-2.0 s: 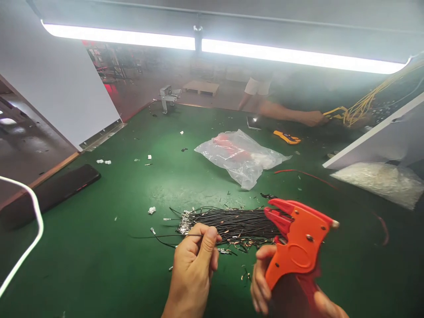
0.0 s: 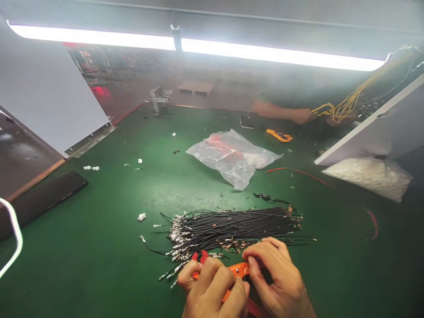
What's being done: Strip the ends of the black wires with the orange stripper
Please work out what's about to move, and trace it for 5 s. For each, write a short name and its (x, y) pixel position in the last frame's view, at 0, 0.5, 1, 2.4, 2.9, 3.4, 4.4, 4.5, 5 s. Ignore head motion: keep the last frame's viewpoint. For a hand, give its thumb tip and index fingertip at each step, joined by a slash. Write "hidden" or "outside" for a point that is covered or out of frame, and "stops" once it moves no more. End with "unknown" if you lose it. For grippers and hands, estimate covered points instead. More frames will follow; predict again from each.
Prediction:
orange and red wire stripper: (237, 272) (237, 272) (237, 272) (237, 272) (237, 272) (237, 272) (237, 272) (237, 272) (234, 297)
thin black wire with metal terminal: hidden hidden hidden (219, 270) (187, 306) (183, 261) (152, 295) (149, 292) (153, 294)
left hand: (235, 273)/(239, 287) (234, 271)/(237, 286) (237, 273)/(235, 285) (226, 265)/(231, 262) (224, 266)/(232, 269) (223, 250)/(229, 260) (202, 231)/(207, 236) stops
right hand: (253, 260)/(246, 264) (252, 260)/(242, 250) (246, 280)/(236, 282) (251, 266)/(244, 270) (249, 265)/(242, 268) (251, 267)/(243, 272) (248, 275)/(245, 264) (245, 300)/(240, 265) (253, 317)/(244, 272)

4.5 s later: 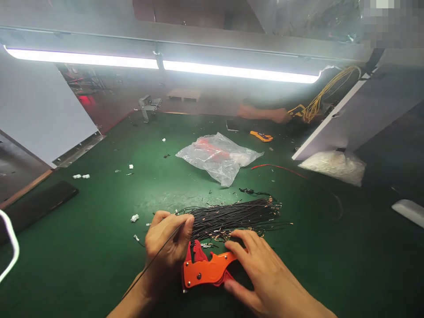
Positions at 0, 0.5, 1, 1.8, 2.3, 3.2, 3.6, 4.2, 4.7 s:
orange and red wire stripper: (215, 269) (214, 266) (229, 203) (219, 227) (217, 241) (212, 235) (217, 234) (216, 230) (218, 230)
thin black wire with metal terminal: (144, 270) (148, 271) (171, 247) (192, 254) (197, 253) (207, 250) (208, 248) (207, 243) (209, 241)
left hand: (189, 220)/(194, 222) (190, 221)/(194, 223) (180, 228)/(186, 230) (191, 239)/(196, 239) (196, 249)/(202, 250) (199, 258)/(203, 257) (202, 256)/(206, 255) (202, 251)/(206, 248) (204, 251)/(207, 250)
right hand: (232, 279)/(227, 249) (239, 293)/(231, 256) (251, 224)/(233, 211) (249, 280)/(217, 244) (243, 306)/(209, 274) (238, 286)/(223, 290) (234, 275)/(227, 283) (232, 264)/(229, 279) (231, 261)/(229, 282)

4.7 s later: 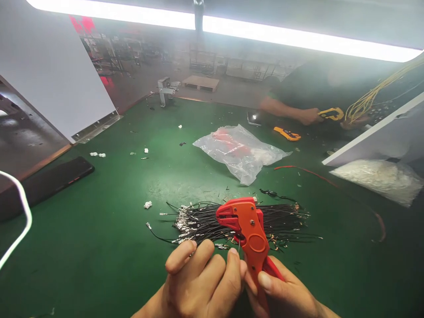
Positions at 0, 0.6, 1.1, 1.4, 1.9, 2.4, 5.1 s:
orange and red wire stripper: (254, 240) (258, 235) (271, 243) (271, 253) (270, 250) (264, 254) (264, 256)
thin black wire with metal terminal: (238, 250) (240, 248) (159, 269) (151, 254) (154, 245) (156, 244) (159, 244)
left hand: (234, 261)/(235, 260) (233, 256)/(236, 256) (193, 234)/(208, 250) (197, 225)/(208, 241) (202, 221)/(203, 242) (206, 224)/(204, 250) (209, 222)/(203, 252)
right hand: (261, 276)/(252, 296) (266, 268)/(259, 294) (300, 307)/(239, 272) outside/(233, 269) outside/(249, 274) outside/(239, 279) outside/(272, 310)

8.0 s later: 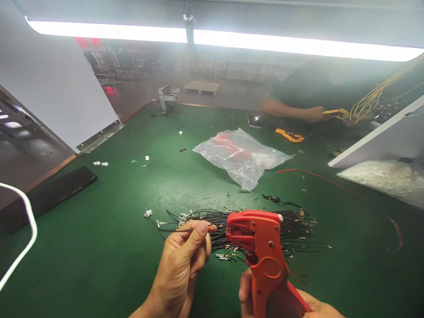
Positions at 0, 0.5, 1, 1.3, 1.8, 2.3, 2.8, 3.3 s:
orange and red wire stripper: hidden (268, 263) (266, 266) (266, 271) (265, 265) (263, 263) (265, 264) (265, 267)
thin black wire with metal terminal: (170, 231) (171, 232) (172, 234) (172, 236) (170, 241) (166, 240) stops
left hand: (209, 220)/(215, 234) (212, 222)/(220, 235) (215, 228)/(216, 245) (218, 228)/(215, 249) (216, 235)/(218, 252) (217, 233)/(218, 250) (214, 232)/(215, 253) (211, 232)/(212, 255)

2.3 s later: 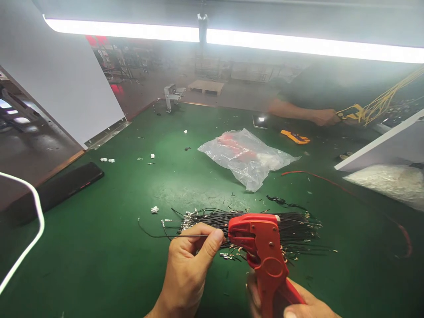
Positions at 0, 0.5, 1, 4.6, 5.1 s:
orange and red wire stripper: (270, 262) (271, 264) (271, 267) (275, 268) (279, 260)
thin black wire with metal terminal: (174, 236) (176, 235) (173, 236) (184, 302) (201, 290)
left hand: (224, 231)/(225, 248) (221, 230)/(222, 251) (218, 230)/(219, 253) (214, 249)/(222, 255) (212, 255)/(221, 266)
right hand: outside outside/(270, 315) outside/(258, 311) outside/(270, 317) unknown

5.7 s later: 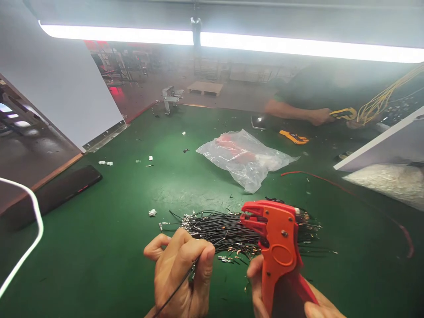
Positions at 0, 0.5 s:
orange and red wire stripper: (281, 254) (251, 293)
thin black wire with metal terminal: (169, 300) (175, 310)
right hand: outside/(251, 279) (271, 303)/(257, 267)

